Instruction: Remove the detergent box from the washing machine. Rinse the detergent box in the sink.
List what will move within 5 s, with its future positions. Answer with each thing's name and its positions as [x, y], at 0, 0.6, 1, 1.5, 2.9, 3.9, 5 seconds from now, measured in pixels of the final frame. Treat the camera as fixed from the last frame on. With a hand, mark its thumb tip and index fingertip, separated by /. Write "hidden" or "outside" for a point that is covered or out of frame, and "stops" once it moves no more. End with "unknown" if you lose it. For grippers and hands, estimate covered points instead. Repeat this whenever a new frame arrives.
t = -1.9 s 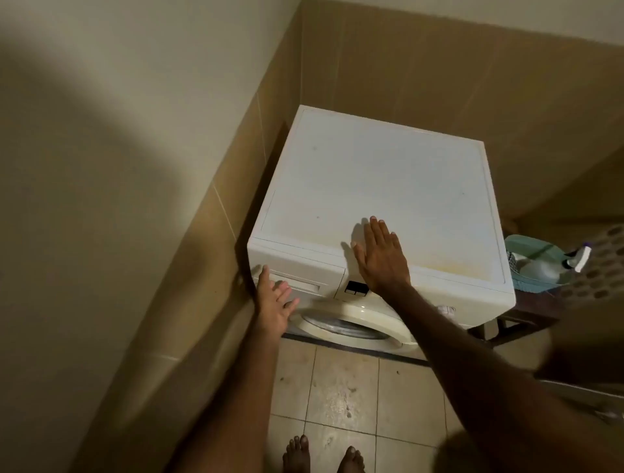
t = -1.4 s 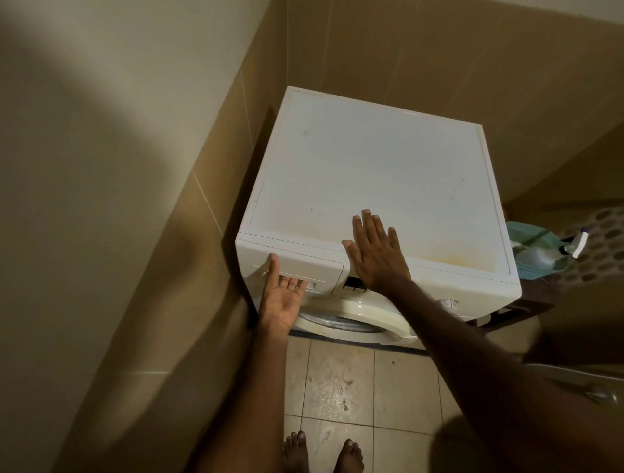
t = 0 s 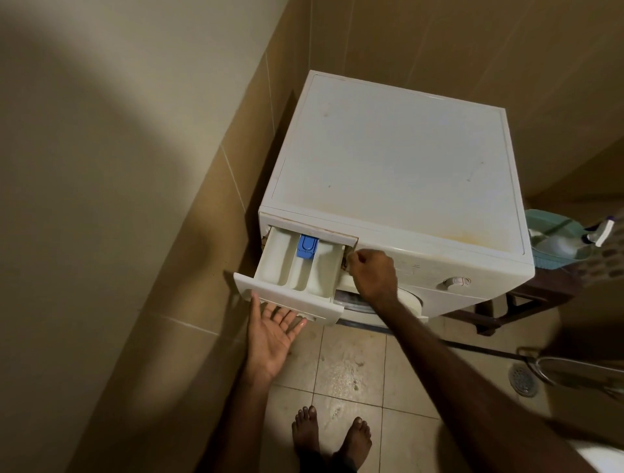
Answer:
white detergent drawer with blue insert: [299, 266] [300, 264] [300, 266] [300, 275] outside hidden hidden
left hand: [260, 295]/[280, 294] [281, 284]/[285, 288] [288, 287]/[287, 292] [288, 302]/[287, 305] outside unknown
right hand: [353, 254]/[349, 271] [308, 236]/[312, 263] [308, 243]/[316, 257] [306, 253]/[316, 267] outside unknown

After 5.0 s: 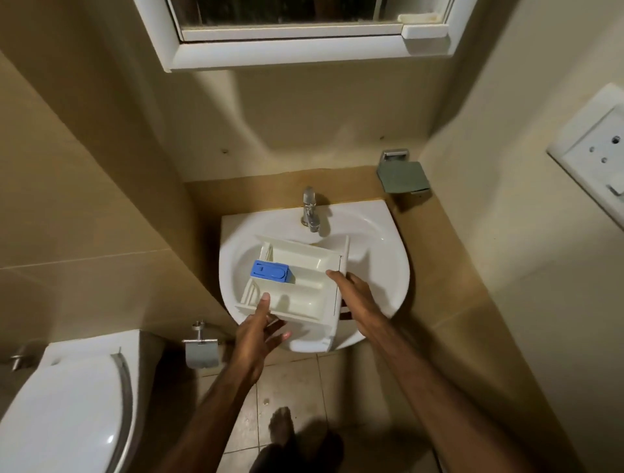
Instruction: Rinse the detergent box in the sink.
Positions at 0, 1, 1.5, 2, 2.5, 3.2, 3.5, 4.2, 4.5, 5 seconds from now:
white detergent drawer with blue insert: [293, 281] [302, 264] [300, 265] [301, 265] [303, 269] [304, 263] [305, 264] [308, 272] stops
left hand: [272, 296]/[280, 305] [306, 203]/[316, 196] [319, 198]/[321, 189] [319, 198]/[321, 188] [308, 257]/[317, 252] [311, 253]/[318, 247] [308, 245]/[310, 241] [313, 243]/[307, 244] [320, 239]/[306, 243] [316, 247]/[308, 236]
right hand: [329, 271]/[328, 279] [329, 246]/[330, 260] [328, 248]/[330, 260] [328, 247]/[329, 260] [333, 256]/[331, 261] [333, 261]/[329, 258] [336, 257]/[335, 267] [339, 255]/[344, 264] [339, 251]/[341, 258] [338, 254]/[337, 256]

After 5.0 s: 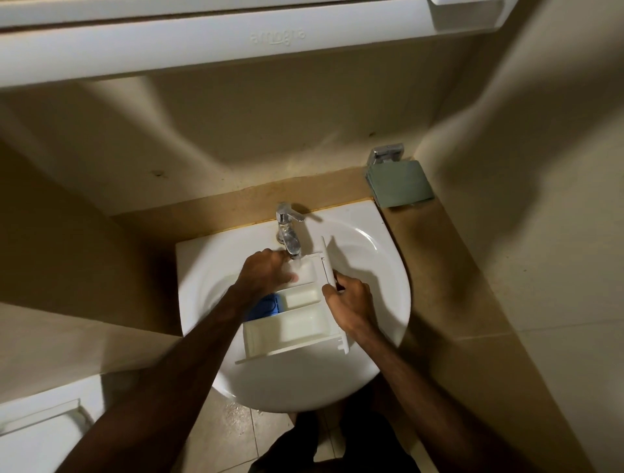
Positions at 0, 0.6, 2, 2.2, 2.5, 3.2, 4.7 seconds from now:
white detergent drawer with blue insert: [291, 306] [296, 304] [304, 304] [307, 299] [313, 294] [341, 293] [315, 286]
left hand: [299, 273]/[287, 258] [299, 269]/[288, 257] [296, 269]/[285, 255] [285, 261]/[274, 253] [277, 263]/[272, 255] [290, 263]/[292, 281] [277, 270]/[271, 265]
right hand: [328, 288]/[325, 286] [331, 288]/[332, 275] [339, 284]/[336, 273] [347, 285]/[343, 273] [352, 280]/[348, 275] [376, 255]/[374, 269] [353, 284]/[350, 271]

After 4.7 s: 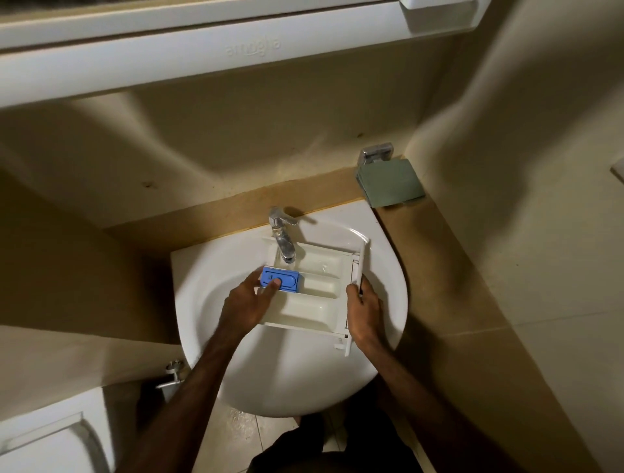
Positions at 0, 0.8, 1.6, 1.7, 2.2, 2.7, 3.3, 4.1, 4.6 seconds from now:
white detergent drawer with blue insert: [311, 289] [296, 310] [302, 309] stops
left hand: [272, 274]/[267, 269] [269, 270]/[264, 288] [258, 271]/[241, 264] [249, 282]/[253, 279] [246, 284]/[277, 282] [248, 283]/[277, 282] [248, 285]/[277, 286] [247, 284]/[274, 286] [245, 282]/[270, 284]
right hand: [348, 285]/[346, 272] [345, 303]/[345, 307] [297, 312]/[297, 288] [288, 314]/[290, 284] [284, 324]/[296, 291] [287, 316]/[297, 282] [289, 337]/[308, 337] [276, 331]/[298, 319] [291, 337]/[298, 327]

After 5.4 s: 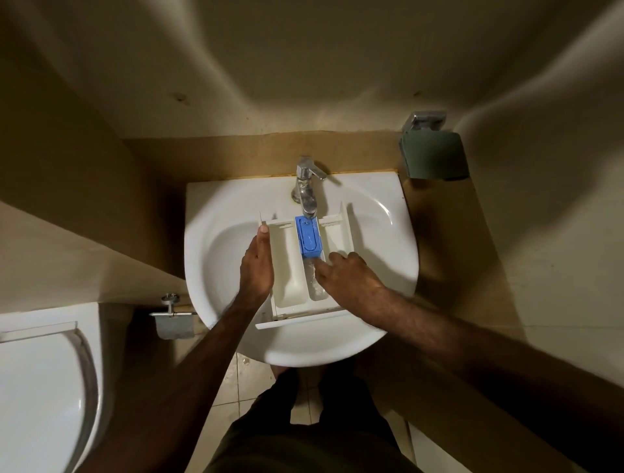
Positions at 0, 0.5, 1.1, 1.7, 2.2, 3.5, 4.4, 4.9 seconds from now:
white detergent drawer with blue insert: [311, 266] [311, 266] [311, 266] [311, 266] [313, 266] [333, 267] [325, 273] [319, 263]
left hand: [264, 224]/[282, 233] [261, 224]/[281, 237] [262, 226]/[281, 237] [263, 226]/[282, 239] [262, 227]/[284, 236] [306, 219]/[302, 234] [312, 256]/[309, 245] [281, 241]/[277, 233]
right hand: [340, 278]/[319, 263] [326, 298]/[317, 300] [308, 300]/[312, 285] [300, 291]/[305, 259] [311, 307]/[316, 311] [365, 274]/[369, 275] [360, 281]/[360, 281] [353, 272]/[349, 270]

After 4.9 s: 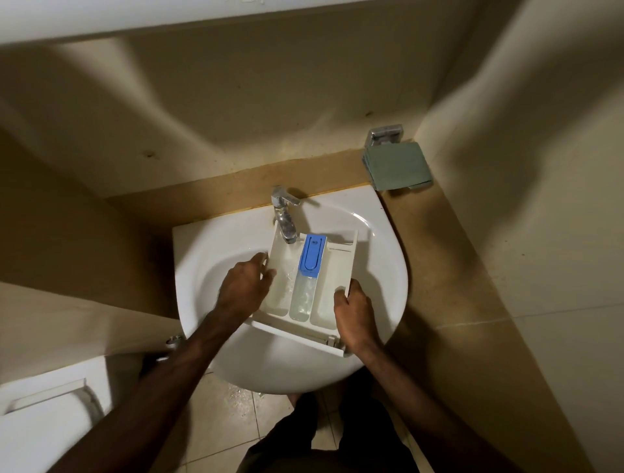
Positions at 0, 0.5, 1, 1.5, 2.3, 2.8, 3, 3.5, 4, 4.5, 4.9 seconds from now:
white detergent drawer with blue insert: [307, 285] [308, 279] [306, 279] [305, 281] [311, 281] [318, 281] [316, 278] [313, 274] [305, 277] [309, 276] [324, 278]
left hand: [267, 269]/[262, 261] [307, 280]/[298, 256] [289, 293]/[288, 282] [288, 290]/[293, 261] [298, 287]/[296, 267] [292, 270]/[289, 268] [285, 289]/[276, 279] [294, 278]/[295, 261] [294, 274]/[290, 272] [297, 274]/[304, 269] [317, 274]/[323, 268]
right hand: [340, 289]/[338, 287] [339, 284]/[337, 276] [338, 284]/[336, 277] [338, 288]/[336, 281] [338, 284]/[340, 280] [347, 290]/[350, 289] [344, 288]/[344, 283] [330, 295]/[335, 279] [314, 313]/[320, 292] [324, 290]/[320, 292] [357, 290]/[362, 275]

